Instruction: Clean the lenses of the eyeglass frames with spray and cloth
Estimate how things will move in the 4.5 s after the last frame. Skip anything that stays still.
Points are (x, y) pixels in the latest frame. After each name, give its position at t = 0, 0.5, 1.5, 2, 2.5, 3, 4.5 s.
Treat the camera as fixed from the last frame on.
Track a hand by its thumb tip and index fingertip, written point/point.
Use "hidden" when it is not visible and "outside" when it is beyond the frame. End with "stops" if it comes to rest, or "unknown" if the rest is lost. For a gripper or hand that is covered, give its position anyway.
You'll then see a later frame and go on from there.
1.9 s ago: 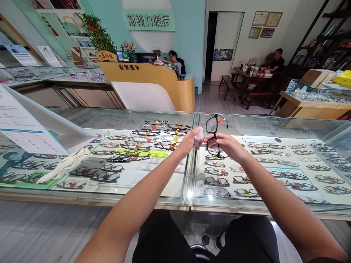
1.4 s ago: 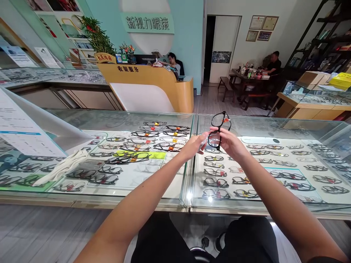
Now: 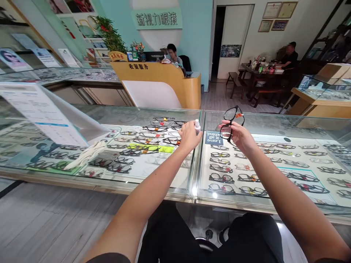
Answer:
black eyeglasses with orange tag: (230, 124) (233, 123) (232, 124) (233, 124) (242, 119) (238, 119) (241, 119)
cream cleaning cloth: (87, 155) (87, 155) (99, 143) (108, 136) (166, 137) (217, 138) (219, 134)
left hand: (201, 132)/(197, 125) (131, 141)/(132, 134) unknown
right hand: (230, 126)/(222, 122) (231, 126)/(224, 122) (230, 127)/(224, 123) (231, 127)/(224, 123) (238, 122)/(232, 118) (238, 124)/(230, 121) (243, 121)/(234, 120)

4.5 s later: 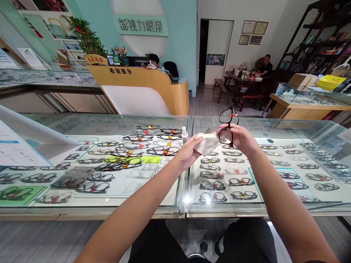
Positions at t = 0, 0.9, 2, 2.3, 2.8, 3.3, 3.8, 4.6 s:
black eyeglasses with orange tag: (228, 126) (228, 126) (221, 129) (220, 130) (216, 132) (213, 133) stops
cream cleaning cloth: (207, 143) (205, 141) (208, 146) (204, 144) (207, 145) (206, 152) (206, 150) (205, 147)
left hand: (206, 139)/(206, 136) (207, 140)/(202, 142) (209, 144)/(201, 137) (206, 139)/(202, 140) (209, 140)/(202, 142) (211, 143)/(205, 140) (210, 143)/(210, 146) (209, 138)/(210, 138)
right hand: (229, 128)/(221, 127) (229, 128)/(221, 126) (221, 133)/(213, 130) (219, 134)/(212, 131) (215, 136)/(207, 132) (213, 137)/(204, 132) (212, 139)/(203, 133) (210, 138)/(202, 140)

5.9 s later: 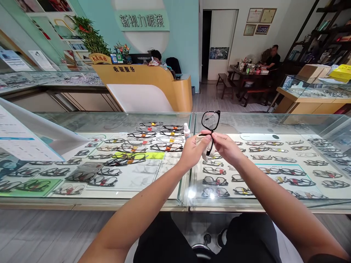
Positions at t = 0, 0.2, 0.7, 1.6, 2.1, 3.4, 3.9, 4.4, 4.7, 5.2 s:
left hand: (212, 136)/(212, 139) (213, 137)/(214, 140) (215, 143)/(213, 133) (216, 146)/(214, 132) (213, 138)/(212, 135) (216, 145)/(213, 134) (214, 142)/(214, 133) (211, 136)/(211, 134) (213, 142)/(214, 135) (212, 137)/(211, 133)

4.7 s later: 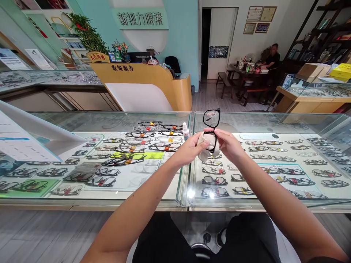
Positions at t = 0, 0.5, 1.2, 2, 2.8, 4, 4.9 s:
left hand: (213, 142)/(214, 134) (211, 137)/(211, 133) (216, 143)/(213, 132) (213, 140)/(211, 134) (212, 137)/(210, 134) (212, 141)/(215, 136) (208, 135)/(213, 134)
right hand: (213, 130)/(205, 131) (210, 133)/(203, 136) (213, 131)/(204, 131) (211, 133)/(209, 144) (210, 134)/(201, 135) (215, 129)/(206, 131) (213, 130)/(204, 132)

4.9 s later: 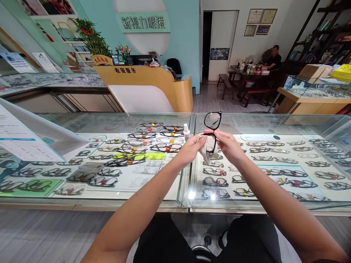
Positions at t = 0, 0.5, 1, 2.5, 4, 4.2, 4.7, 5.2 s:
black eyeglasses with orange tag: (212, 131) (211, 131) (214, 130) (212, 136) (210, 140) stops
cream cleaning cloth: (207, 147) (204, 145) (208, 146) (201, 137) stops
left hand: (209, 136)/(214, 135) (214, 140)/(212, 134) (214, 145)/(215, 138) (200, 128)/(204, 136) (210, 138)/(206, 134) (209, 137)/(205, 133) (209, 136)/(205, 133) (207, 133)/(203, 136)
right hand: (213, 131)/(205, 133) (211, 133)/(202, 135) (216, 129)/(206, 132) (215, 136)/(207, 142) (211, 141)/(204, 149) stops

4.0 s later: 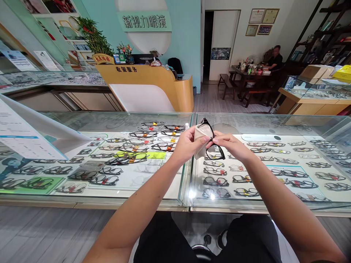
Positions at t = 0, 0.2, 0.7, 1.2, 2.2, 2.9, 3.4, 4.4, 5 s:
black eyeglasses with orange tag: (211, 140) (211, 138) (212, 137) (211, 139) (212, 139) (212, 140) (213, 140) (210, 142) (229, 129)
cream cleaning cloth: (201, 137) (201, 137) (202, 138) (201, 139) (203, 134) (202, 137) (202, 140) (201, 141) (179, 146)
left hand: (211, 138)/(207, 133) (211, 136)/(206, 133) (210, 135)/(206, 132) (208, 132)/(205, 135) (208, 138)/(206, 132) (209, 139)/(206, 132) (205, 133)/(204, 135) (210, 138)/(203, 136) (175, 126)/(178, 132)
right hand: (212, 140)/(205, 148) (213, 139)/(206, 146) (213, 138)/(207, 146) (212, 139)/(205, 147) (214, 139)/(208, 149) (213, 140)/(207, 150) (213, 138)/(209, 150) (209, 143)/(205, 154) (231, 124)/(225, 136)

